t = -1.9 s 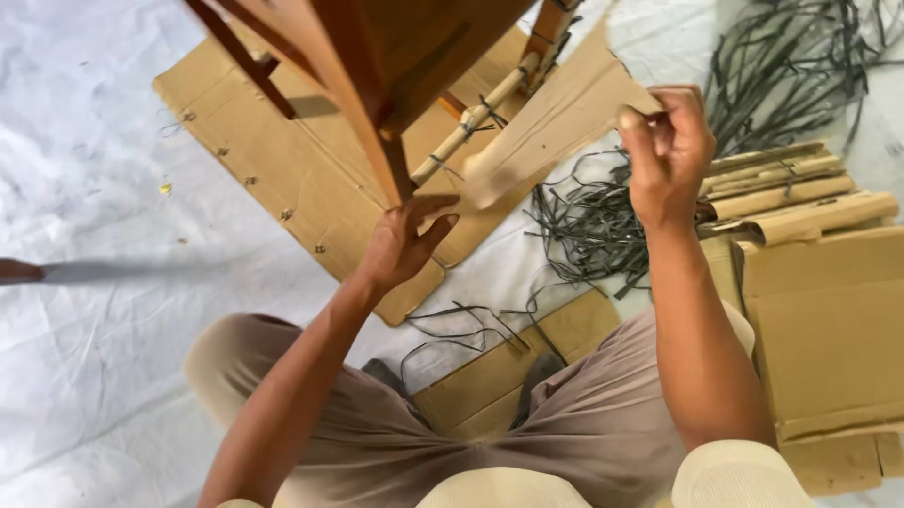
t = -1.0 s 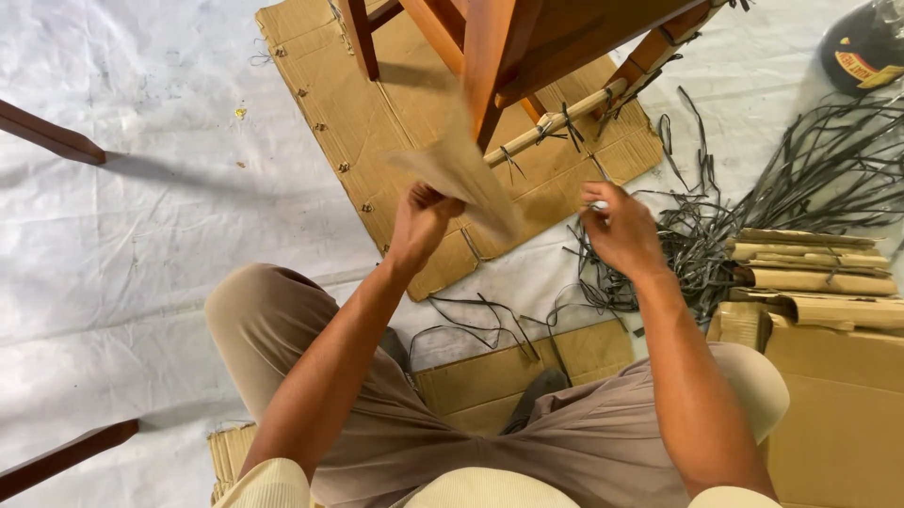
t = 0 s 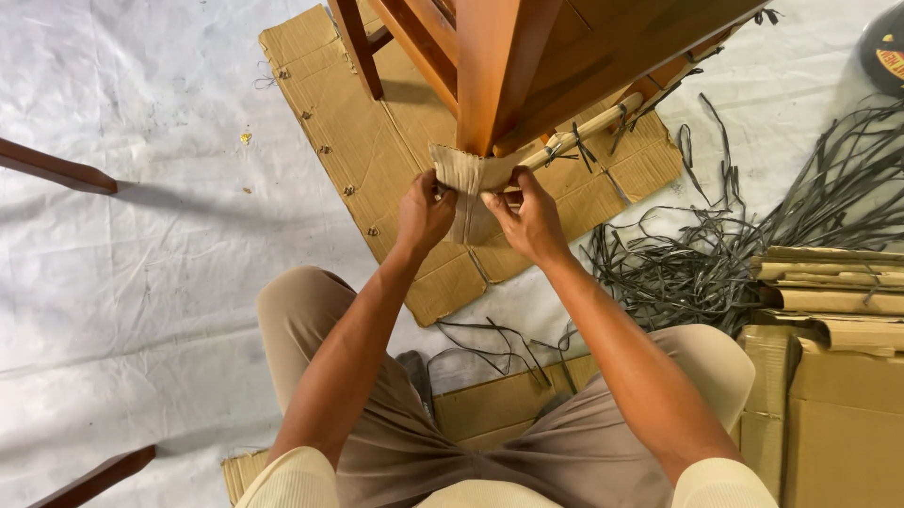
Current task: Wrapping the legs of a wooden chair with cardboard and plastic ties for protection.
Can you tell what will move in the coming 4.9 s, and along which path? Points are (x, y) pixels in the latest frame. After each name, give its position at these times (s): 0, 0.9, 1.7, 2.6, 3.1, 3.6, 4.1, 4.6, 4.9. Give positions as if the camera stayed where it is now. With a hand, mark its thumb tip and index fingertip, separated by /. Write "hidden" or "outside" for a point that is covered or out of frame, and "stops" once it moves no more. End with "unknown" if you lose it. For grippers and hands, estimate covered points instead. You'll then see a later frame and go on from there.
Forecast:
curved cardboard strip: (469, 188) (478, 165) (493, 173) (493, 173) (493, 173) (493, 173) (493, 173) (493, 173) (480, 171)
black plastic tie: (459, 350) (459, 350) (459, 350) (459, 350) (459, 350) (534, 331) (563, 239) (517, 200) (545, 179)
left hand: (450, 190)/(444, 182) (490, 193)/(440, 146) (545, 280)/(535, 264) (571, 317)/(571, 293) (553, 293)/(550, 281) (550, 285)/(553, 272) (537, 235)/(528, 246) (495, 207)/(485, 206) (508, 189)/(453, 136)
right hand: (484, 195)/(498, 179) (490, 186)/(499, 163) (537, 250)/(547, 223) (623, 298)/(621, 288) (538, 325)/(537, 321) (550, 301)/(553, 301) (603, 263)/(606, 256) (546, 221)/(540, 232) (612, 187)/(612, 204)

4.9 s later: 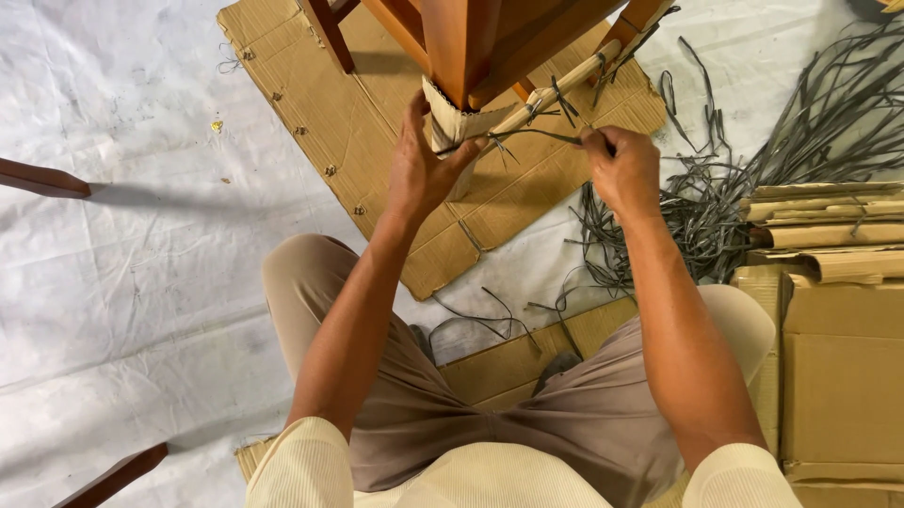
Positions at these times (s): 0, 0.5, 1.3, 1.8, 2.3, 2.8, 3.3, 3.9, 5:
curved cardboard strip: (455, 130) (458, 126) (440, 141) (435, 142) (441, 154) stops
black plastic tie: (520, 133) (521, 125) (449, 151) (419, 137) (450, 152) (455, 156) (458, 159) (447, 162) (446, 162)
left hand: (481, 140)/(423, 92) (496, 129)/(458, 92) (394, 100)/(431, 86) (409, 146)/(405, 145) (448, 173)/(444, 171) (462, 194)/(456, 197) (468, 202)/(463, 198) (425, 164)/(433, 166) (421, 92)/(430, 90)
right hand: (584, 130)/(587, 148) (563, 126)/(560, 128) (441, 149)/(453, 144) (442, 146)/(451, 142) (465, 154)/(463, 125) (461, 162)/(459, 169) (454, 179)/(454, 169) (452, 177)/(450, 165) (458, 186)/(462, 185)

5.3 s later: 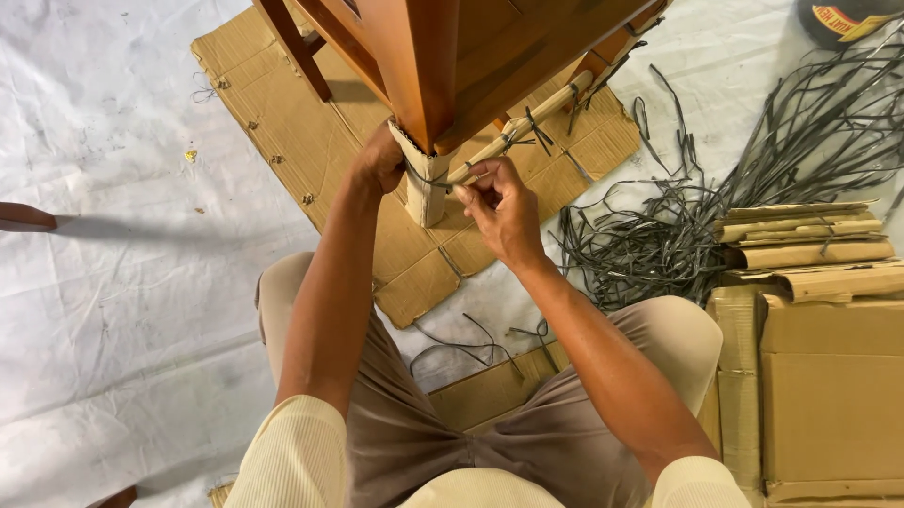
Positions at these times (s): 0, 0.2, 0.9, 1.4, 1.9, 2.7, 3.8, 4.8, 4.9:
left hand: (427, 121)/(439, 116) (425, 122)/(439, 119) (400, 168)/(415, 179) (399, 175)/(409, 180) (409, 173)/(420, 183) (402, 172)/(417, 175) (434, 191)/(438, 197) (438, 193)/(444, 193) (436, 196)/(441, 190)
right hand: (457, 187)/(471, 175) (462, 174)/(483, 147) (454, 167)/(455, 175) (457, 170)/(455, 168) (472, 142)/(470, 143) (481, 166)/(478, 177) (443, 227)/(445, 223) (447, 201)/(446, 183) (446, 201)/(444, 179)

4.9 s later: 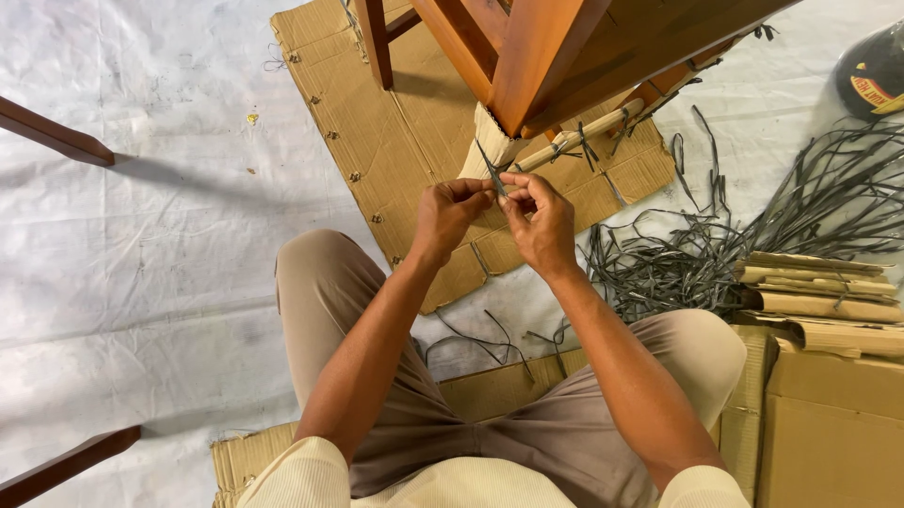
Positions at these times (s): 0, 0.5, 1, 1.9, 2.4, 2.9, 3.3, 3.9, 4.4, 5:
left hand: (488, 192)/(492, 187) (486, 189)/(481, 192) (480, 176)/(481, 189) (476, 178)/(481, 181) (478, 185)/(475, 177) (480, 186)/(480, 190) (473, 180)/(479, 186) (481, 178)/(486, 180) (476, 182)/(482, 181) (480, 186)/(484, 183)
right hand: (502, 198)/(504, 177) (506, 198)/(493, 177) (500, 190)/(500, 184) (496, 184)/(500, 178) (498, 188)/(496, 179) (499, 186)/(493, 176) (496, 186)/(497, 180) (499, 177)/(508, 176) (496, 185)/(494, 175) (495, 187)/(495, 181)

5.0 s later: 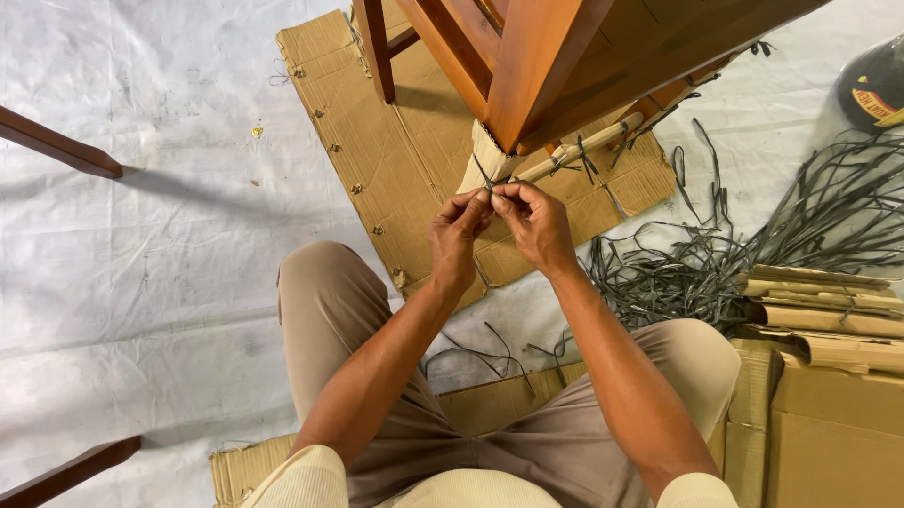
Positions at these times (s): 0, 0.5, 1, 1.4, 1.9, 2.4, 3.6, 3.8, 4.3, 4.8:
black plastic tie: (489, 183) (489, 185) (487, 182) (493, 183) (490, 183) (484, 178) (508, 167) stops
black plastic tie: (510, 354) (510, 354) (510, 354) (510, 354) (510, 354) (510, 354) (510, 354) (510, 354) (510, 354) (536, 329)
thin black plastic tie: (470, 351) (470, 351) (470, 351) (470, 351) (470, 351) (470, 351) (470, 351) (470, 351) (470, 351) (522, 334)
left hand: (480, 197)/(483, 194) (479, 189)/(480, 195) (463, 174)/(466, 184) (473, 185)/(474, 193) (461, 169)/(464, 177) (464, 168)/(467, 177) (460, 190)/(460, 191) (495, 222)/(490, 217) (522, 299)/(527, 290) (508, 342)/(512, 332)
right hand: (494, 198)/(494, 193) (500, 200)/(505, 201) (512, 189)/(513, 195) (512, 182)/(519, 188) (509, 190)/(518, 197) (484, 202)/(493, 212) (541, 236)/(550, 239) (556, 270)/(561, 270) (573, 319)/(570, 317) (573, 319)/(570, 320)

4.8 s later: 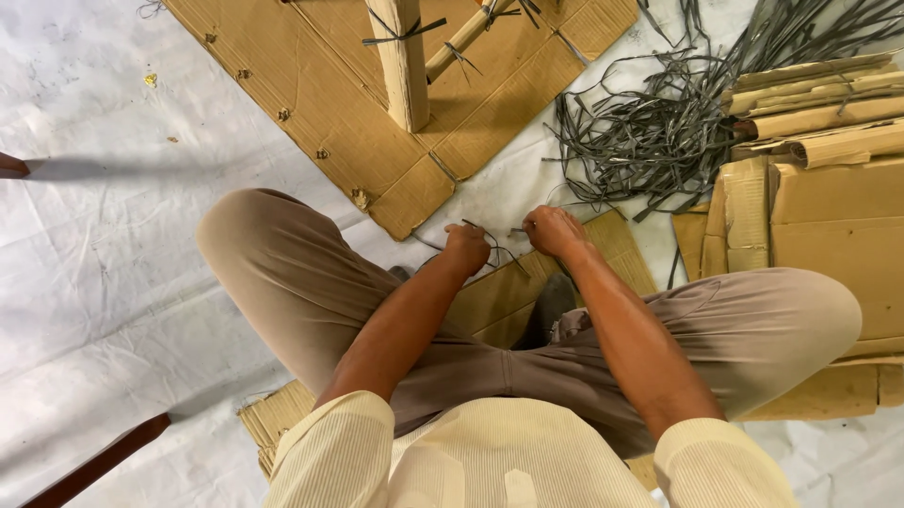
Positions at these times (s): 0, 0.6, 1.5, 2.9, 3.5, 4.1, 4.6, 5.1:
black plastic tie: (494, 246) (507, 191) (474, 204) (369, 111) (366, 118) (367, 149) (375, 184) (380, 196)
thin black plastic tie: (480, 254) (452, 245) (459, 240) (451, 246) stops
left hand: (472, 265)/(475, 253) (483, 212)/(485, 210) (462, 202)/(471, 189) (340, 85)/(340, 56) (340, 103)/(340, 93) (341, 133)/(341, 131) (376, 154)/(373, 145) (396, 160)/(399, 163)
right hand: (527, 226)/(525, 227) (529, 204)/(531, 204) (490, 203)/(485, 200) (414, 101)/(406, 95) (400, 104)/(396, 98) (402, 135)/(404, 133) (401, 174)/(401, 168) (408, 200)/(403, 198)

